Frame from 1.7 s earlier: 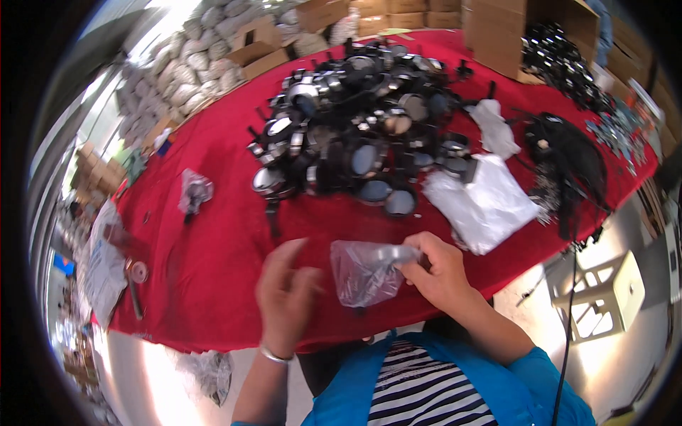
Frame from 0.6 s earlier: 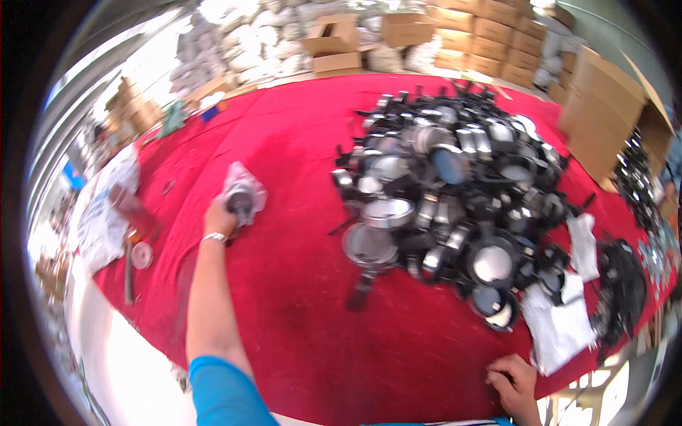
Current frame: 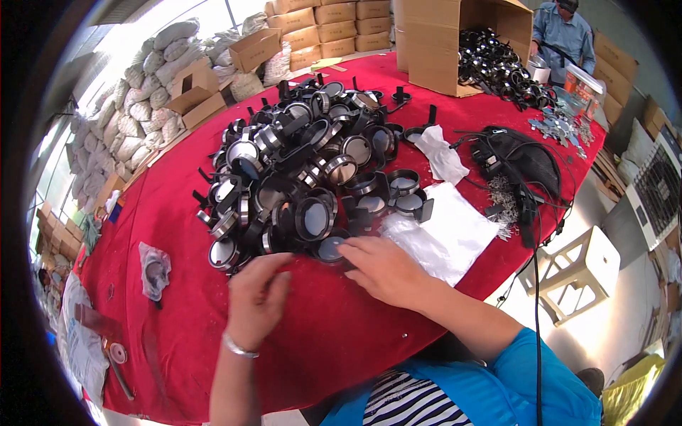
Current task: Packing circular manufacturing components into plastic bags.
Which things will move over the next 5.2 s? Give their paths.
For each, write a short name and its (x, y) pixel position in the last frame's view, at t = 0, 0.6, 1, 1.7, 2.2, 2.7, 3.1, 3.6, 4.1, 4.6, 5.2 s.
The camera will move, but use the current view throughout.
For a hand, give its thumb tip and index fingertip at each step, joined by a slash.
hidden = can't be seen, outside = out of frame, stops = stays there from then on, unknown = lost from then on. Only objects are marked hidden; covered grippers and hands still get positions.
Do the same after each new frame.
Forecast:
round black and silver component with handle: (349, 280) (344, 304) (352, 314) (366, 323) stops
clear plastic bag: hidden hidden (431, 239) (404, 272) (396, 328) (400, 291) (414, 329) (383, 303) (345, 311) (383, 318) (415, 315)
clear plastic bag: hidden hidden (431, 239) (415, 276) (409, 335) (408, 298) (419, 338) (427, 313) (442, 296) (451, 346) (446, 355)
left hand: (280, 277)/(285, 261) (328, 317)/(322, 285) (328, 331)/(323, 303) (401, 299)/(406, 286) (375, 335)/(385, 325) (377, 307)/(354, 294) (399, 302)/(399, 299) (346, 294)/(349, 302) (302, 302)/(304, 301) (349, 306)/(351, 306) (404, 324)/(401, 304)
right hand: (354, 271)/(347, 248) (365, 305)/(362, 296) (437, 251)/(439, 240) (425, 303)/(427, 297) (418, 294)/(405, 284) (417, 282)/(419, 282) (400, 302)/(413, 299) (441, 270)/(443, 273) (455, 255)/(450, 250) (411, 315)/(396, 296) (411, 306)/(416, 311)

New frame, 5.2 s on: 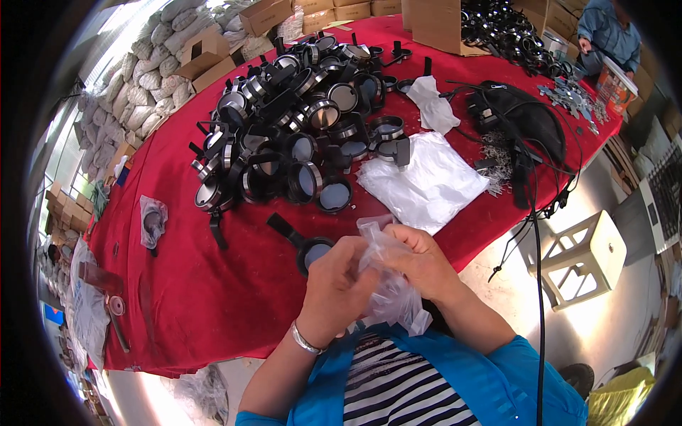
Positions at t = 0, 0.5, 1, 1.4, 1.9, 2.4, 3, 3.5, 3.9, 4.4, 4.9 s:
round black and silver component with handle: (317, 257) (315, 260) (313, 258) (284, 242) (297, 240) (311, 260) (324, 262) (293, 289) (208, 266) (151, 224) (152, 219)
clear plastic bag: (382, 261) (384, 233) (367, 233) (339, 237) (335, 246) (312, 251) (300, 283) (264, 298) (190, 270) (142, 229) (143, 225)
clear plastic bag: (410, 312) (449, 298) (437, 296) (415, 299) (409, 304) (376, 321) (390, 301) (359, 305) (366, 288) hidden hidden
left hand: (371, 271)/(368, 247) (295, 250)/(297, 239) (296, 286)/(302, 248) (273, 267)/(273, 247) (287, 271)/(296, 242) (319, 272)/(313, 250) (331, 284)/(330, 264) (325, 289)/(306, 265) (233, 270)/(224, 266) (153, 232)/(153, 231) (156, 225)/(159, 228)
right hand: (377, 250)/(383, 256) (432, 228)/(427, 233) (419, 219)/(412, 226) (393, 225)/(386, 230) (382, 231)/(376, 236) (350, 281)/(347, 276) (363, 252)/(362, 226) (336, 268)/(327, 255) (347, 251)/(340, 232) (366, 250)/(365, 248) (366, 248)/(365, 247)

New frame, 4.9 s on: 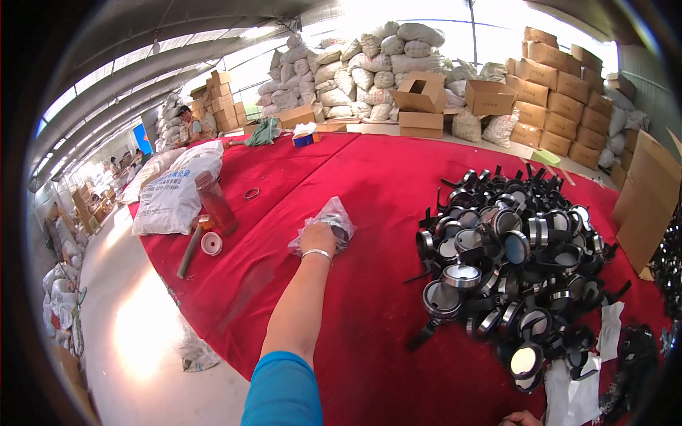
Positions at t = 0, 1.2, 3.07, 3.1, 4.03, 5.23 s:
left hand: (324, 232)/(323, 235) (203, 242)/(200, 230) (335, 404)/(336, 379) (335, 404)/(337, 378) (175, 258)/(163, 248) unknown
right hand: (509, 422)/(508, 421) (502, 421)/(502, 417) outside/(495, 424) outside/(494, 423) (498, 421)/(497, 416) outside/(493, 423)

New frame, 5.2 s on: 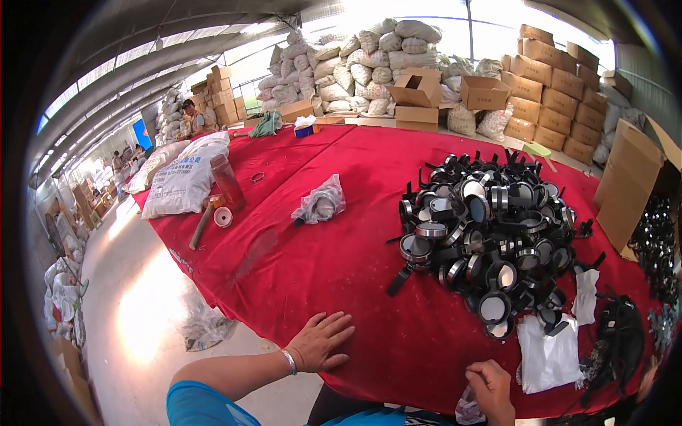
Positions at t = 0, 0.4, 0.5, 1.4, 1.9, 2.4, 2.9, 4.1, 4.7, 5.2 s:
right hand: (471, 375)/(471, 371) (470, 375)/(471, 372) (471, 375)/(471, 371) (472, 375)/(472, 371) (466, 377)/(468, 370) (454, 369)/(456, 364) (450, 372)/(451, 370) stops

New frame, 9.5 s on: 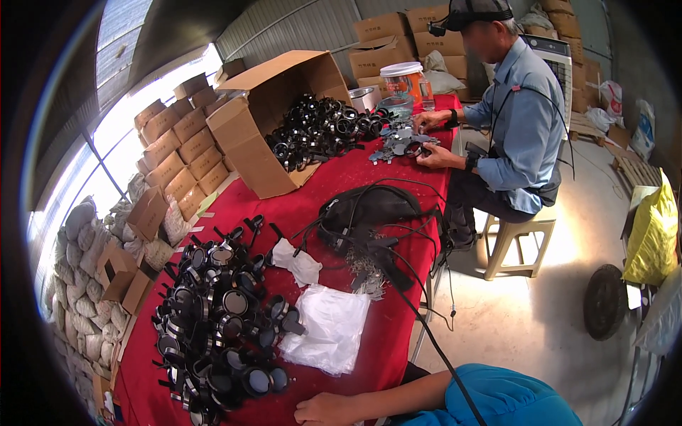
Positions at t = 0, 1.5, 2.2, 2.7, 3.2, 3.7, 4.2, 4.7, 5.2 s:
clear plastic bag: hidden (353, 416) (351, 413) (349, 417) outside outside (294, 418) (296, 421) outside
right hand: outside (317, 409)/(315, 407) (317, 404)/(315, 400) (312, 407)/(310, 402) (274, 415)/(274, 417) (265, 420)/(262, 417) (294, 410)/(294, 406) (298, 412)/(300, 410) outside

